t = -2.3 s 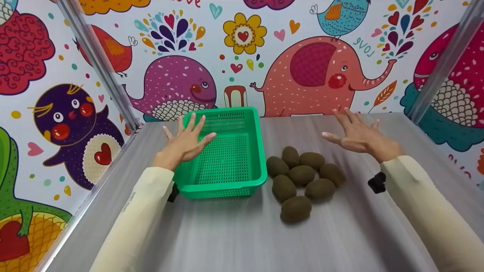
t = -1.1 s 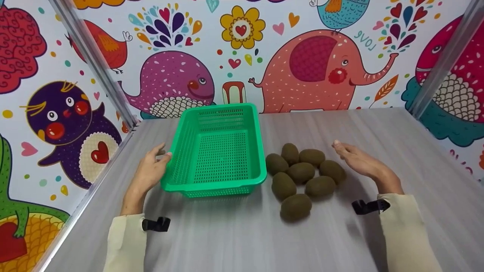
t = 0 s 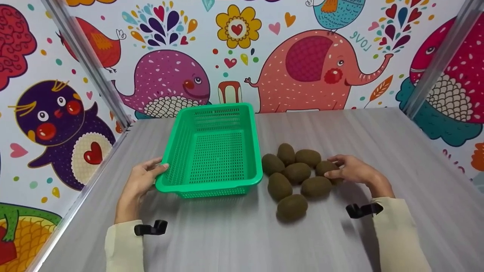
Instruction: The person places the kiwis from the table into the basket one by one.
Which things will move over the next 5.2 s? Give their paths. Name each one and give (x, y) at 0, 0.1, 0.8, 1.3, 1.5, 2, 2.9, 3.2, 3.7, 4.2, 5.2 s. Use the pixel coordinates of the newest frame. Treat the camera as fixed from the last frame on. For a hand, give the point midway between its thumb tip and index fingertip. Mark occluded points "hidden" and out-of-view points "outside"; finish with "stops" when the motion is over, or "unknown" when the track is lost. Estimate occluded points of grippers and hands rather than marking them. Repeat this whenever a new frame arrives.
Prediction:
brown kiwi: (327, 171) (328, 170) (324, 158) (313, 153) (307, 149) (294, 132) (257, 119) (249, 119) (237, 120) (228, 124) (230, 136)
right hand: (325, 172) (325, 170) (324, 159) (313, 152) (307, 147) (295, 130) (255, 119) (247, 119) (236, 119) (229, 122) (231, 135)

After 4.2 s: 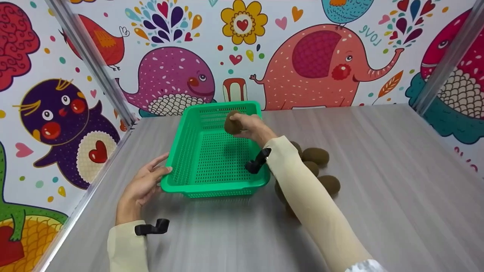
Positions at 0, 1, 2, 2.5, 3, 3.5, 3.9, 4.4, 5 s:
brown kiwi: (234, 122) (236, 134) (225, 131) stops
right hand: (235, 120) (237, 133) (238, 120) (249, 127) (270, 136) (293, 141) (304, 138) (310, 142) (316, 148)

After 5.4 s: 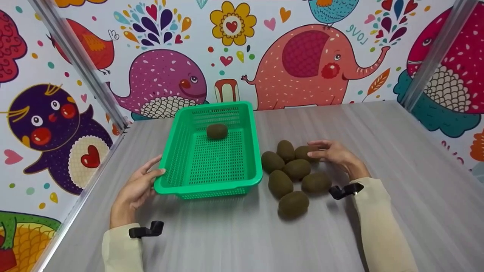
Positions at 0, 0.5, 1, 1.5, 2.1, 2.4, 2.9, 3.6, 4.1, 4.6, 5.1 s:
brown kiwi: (307, 153) (307, 154) (308, 150) (307, 144) (299, 141) (294, 141) (283, 132) (263, 123) (244, 119) (229, 122) (227, 126)
right hand: (307, 152) (307, 155) (308, 150) (308, 145) (298, 141) (294, 139) (283, 130) (262, 120) (243, 118) (231, 117) (229, 122)

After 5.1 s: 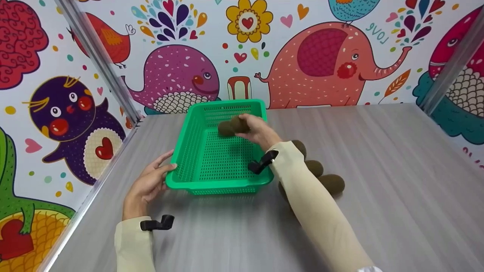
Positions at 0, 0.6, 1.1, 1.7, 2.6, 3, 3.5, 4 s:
brown kiwi: (240, 124) (242, 129) (243, 131) (247, 133) stops
right hand: (241, 119) (243, 126) (243, 123) (243, 115) (249, 118) (262, 125) (285, 138) (303, 158)

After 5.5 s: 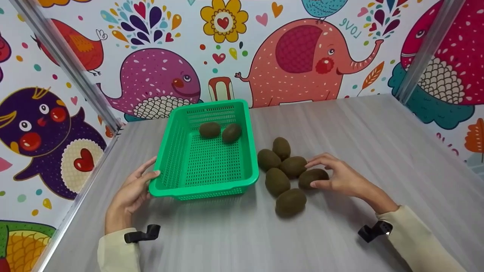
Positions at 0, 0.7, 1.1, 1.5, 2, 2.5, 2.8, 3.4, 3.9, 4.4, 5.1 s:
brown kiwi: (313, 179) (310, 180) (310, 180) (309, 180) (309, 177) (299, 163) (288, 151) (263, 132) (239, 131) (223, 129) (214, 128)
right hand: (308, 180) (310, 183) (311, 185) (309, 184) (308, 180) (299, 163) (291, 150) (265, 130) (244, 125) (229, 122) (217, 123)

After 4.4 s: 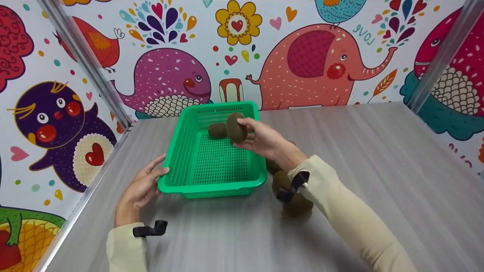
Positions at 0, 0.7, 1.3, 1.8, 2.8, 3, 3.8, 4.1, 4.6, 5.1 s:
brown kiwi: (237, 128) (227, 127) (226, 133) (208, 141) stops
right hand: (239, 122) (227, 124) (226, 131) (231, 132) (248, 128) (257, 131) (292, 148) (296, 150) (301, 156) (301, 163)

